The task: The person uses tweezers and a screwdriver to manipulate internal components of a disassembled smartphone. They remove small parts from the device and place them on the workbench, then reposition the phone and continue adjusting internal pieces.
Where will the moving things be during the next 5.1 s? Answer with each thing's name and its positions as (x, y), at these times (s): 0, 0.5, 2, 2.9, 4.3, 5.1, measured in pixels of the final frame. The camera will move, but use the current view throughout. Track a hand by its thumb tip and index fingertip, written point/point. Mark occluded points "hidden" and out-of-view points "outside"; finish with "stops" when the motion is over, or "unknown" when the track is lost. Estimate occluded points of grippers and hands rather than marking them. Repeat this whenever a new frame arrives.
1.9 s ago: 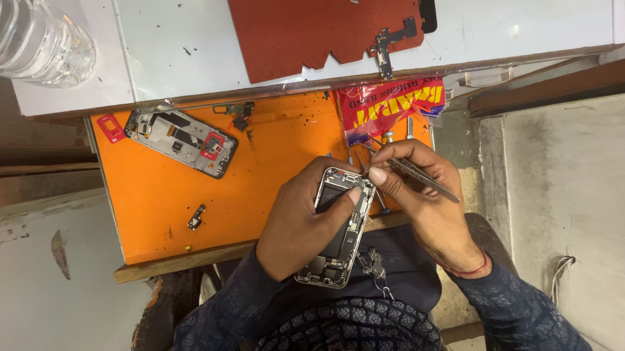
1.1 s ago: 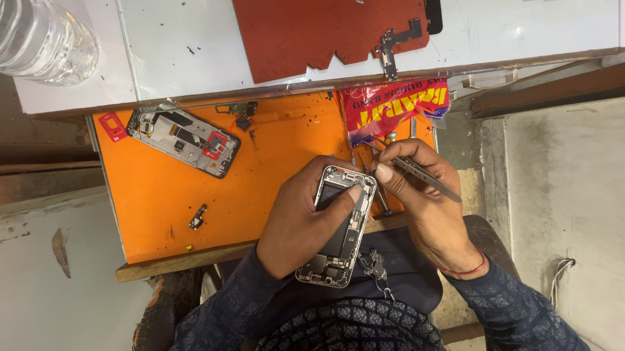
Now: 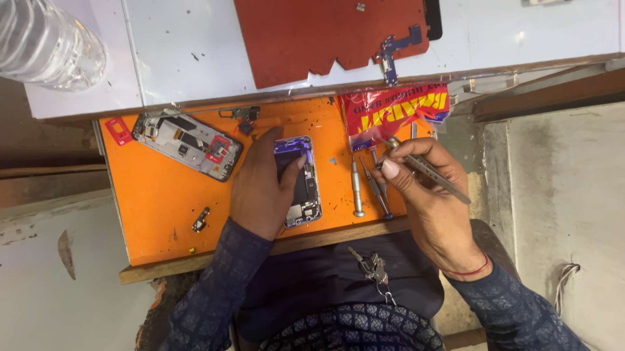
opened smartphone with silver frame and black battery: (297, 181) (295, 180) (295, 180) (295, 180) (298, 186) (308, 174)
metal tweezers: (430, 173) (424, 173) (403, 180) (370, 193) (345, 221) (409, 154)
left hand: (301, 159)/(277, 128) (349, 184)/(346, 165) (295, 158)/(283, 166) (242, 190)/(252, 163) (275, 163)/(271, 164) (311, 158)/(302, 126)
right hand: (388, 167)/(395, 156) (386, 170)/(391, 159) (362, 178)/(367, 171) (351, 178)/(352, 172) (328, 211)/(319, 201) (399, 154)/(380, 131)

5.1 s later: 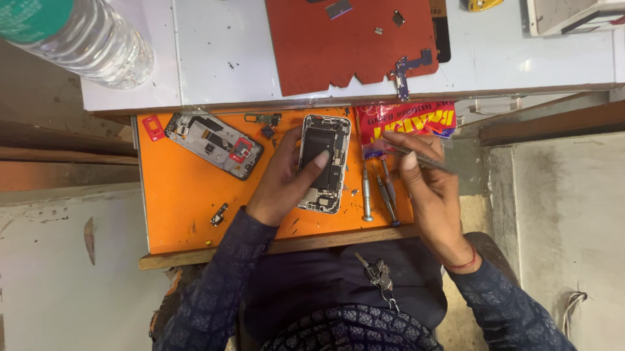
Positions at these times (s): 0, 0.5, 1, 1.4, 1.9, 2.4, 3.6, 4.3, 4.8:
opened smartphone with silver frame and black battery: (322, 164) (330, 161) (336, 160) (337, 158) (342, 161) (342, 161) (342, 163) (345, 163) (351, 169)
metal tweezers: (415, 157) (421, 140) (423, 150) (420, 149) (418, 150) (416, 150) (411, 146) (443, 139) (466, 131)
left hand: (323, 158)/(317, 130) (344, 168)/(321, 124) (345, 164)/(323, 116) (345, 165)/(320, 109) (346, 169)/(322, 107) (347, 170)/(320, 104) (348, 173)/(316, 107) (350, 171)/(324, 109) (352, 176)/(334, 117)
right hand: (405, 156)/(389, 136) (392, 149)/(398, 128) (386, 157)/(394, 145) (384, 158)/(390, 146) (383, 160)/(391, 146) (381, 160)/(388, 147) (384, 159)/(387, 145) (404, 151)/(413, 135) (426, 140)/(438, 133)

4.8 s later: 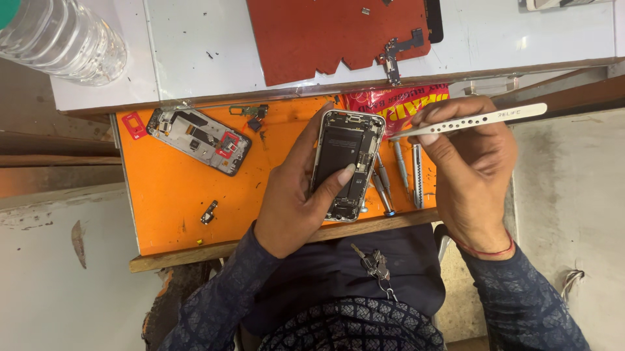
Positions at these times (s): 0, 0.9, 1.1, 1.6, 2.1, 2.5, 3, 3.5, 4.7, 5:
opened smartphone with silver frame and black battery: (346, 166) (345, 164) (346, 164) (355, 172) (357, 177) (357, 180) (357, 183) stops
metal tweezers: (467, 122) (460, 130) (472, 125) (474, 122) (467, 123) (467, 123) (478, 125) (480, 132) (480, 130) (478, 127)
left hand: (347, 173)/(326, 110) (345, 171)/(322, 113) (346, 171)/(327, 112) (353, 177)/(343, 117) (357, 184)/(348, 121) (359, 186)/(347, 122) (358, 183)/(345, 124) (360, 184)/(351, 127) stops
right hand: (424, 133)/(437, 125) (425, 136)/(436, 123) (447, 128)/(452, 118) (440, 128)/(452, 115) (439, 129)/(448, 118) (439, 128)/(450, 117) (437, 130)/(454, 113) (433, 134)/(451, 120) (436, 135)/(454, 120) (439, 134)/(453, 126)

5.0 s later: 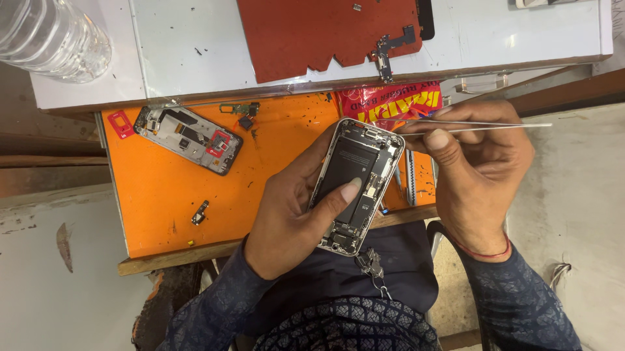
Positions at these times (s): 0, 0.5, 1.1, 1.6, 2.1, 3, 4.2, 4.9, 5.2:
opened smartphone with silver frame and black battery: (355, 186) (353, 187) (357, 189) (353, 178) (353, 177) (352, 176) (354, 175) (354, 174) (351, 179)
metal tweezers: (474, 126) (465, 124) (463, 121) (493, 116) (497, 124) (488, 158) (479, 168) (497, 134) (488, 143)
right hand: (434, 133)/(448, 125) (430, 134)/(443, 127) (429, 131)/(440, 123) (455, 126)/(476, 112) (455, 129)/(478, 111) (443, 143)/(473, 128) (435, 150)/(468, 133) (443, 132)/(469, 120) (440, 142)/(468, 128)

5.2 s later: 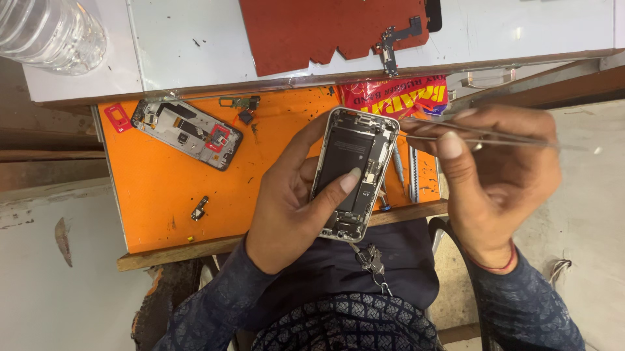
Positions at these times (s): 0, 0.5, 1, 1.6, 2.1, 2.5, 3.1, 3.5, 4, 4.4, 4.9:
opened smartphone with silver frame and black battery: (354, 175) (348, 179) stops
metal tweezers: (498, 139) (458, 169) (463, 164) (440, 180) (432, 182) (425, 184) (417, 186) (415, 183) stops
left hand: (352, 178)/(336, 117) (344, 176)/(319, 104) (339, 176)/(316, 109) (338, 173)/(314, 109) (337, 174)/(314, 111) (336, 172)/(311, 106) (336, 174)/(308, 108) stops
right hand: (448, 138)/(477, 123) (419, 146)/(436, 139) (422, 148)/(443, 136) (406, 154)/(412, 144) (404, 155)/(403, 144) (400, 161)/(401, 149) (392, 161)/(391, 149) stops

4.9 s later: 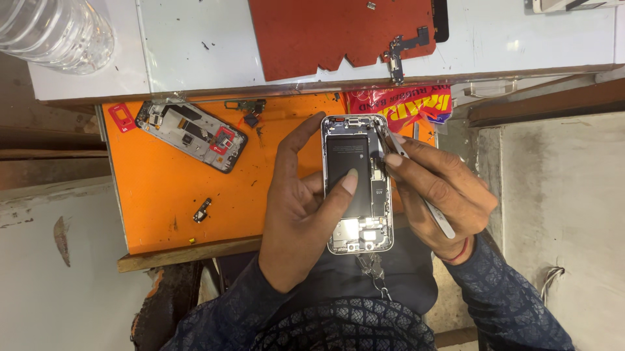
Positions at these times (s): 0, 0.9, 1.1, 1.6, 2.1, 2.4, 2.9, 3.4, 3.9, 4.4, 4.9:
opened smartphone with silver frame and black battery: (356, 184) (355, 169) (360, 171) (363, 171) (364, 172) (363, 173) (362, 174) (363, 175) stops
metal tweezers: (419, 189) (484, 146) (495, 147) (495, 159) (502, 156) (505, 161) (506, 172) (508, 170) (494, 198) (498, 171) (496, 169)
left hand: (350, 181)/(319, 119) (348, 174)/(336, 128) (350, 178)/(342, 135) (353, 180)/(348, 142) (351, 180)/(346, 145) (352, 181)/(345, 145) (350, 182)/(344, 143) (351, 184)/(346, 145) (354, 182)/(350, 145) stops
right hand: (400, 169)/(397, 157) (448, 137)/(463, 129) (457, 142)/(472, 126) (452, 147)/(468, 133) (455, 148)/(474, 136) (459, 154)/(476, 141) (465, 159)/(476, 149) (463, 157)/(479, 148) (455, 161)/(465, 160) (454, 153)/(466, 142) (452, 146)/(465, 139)

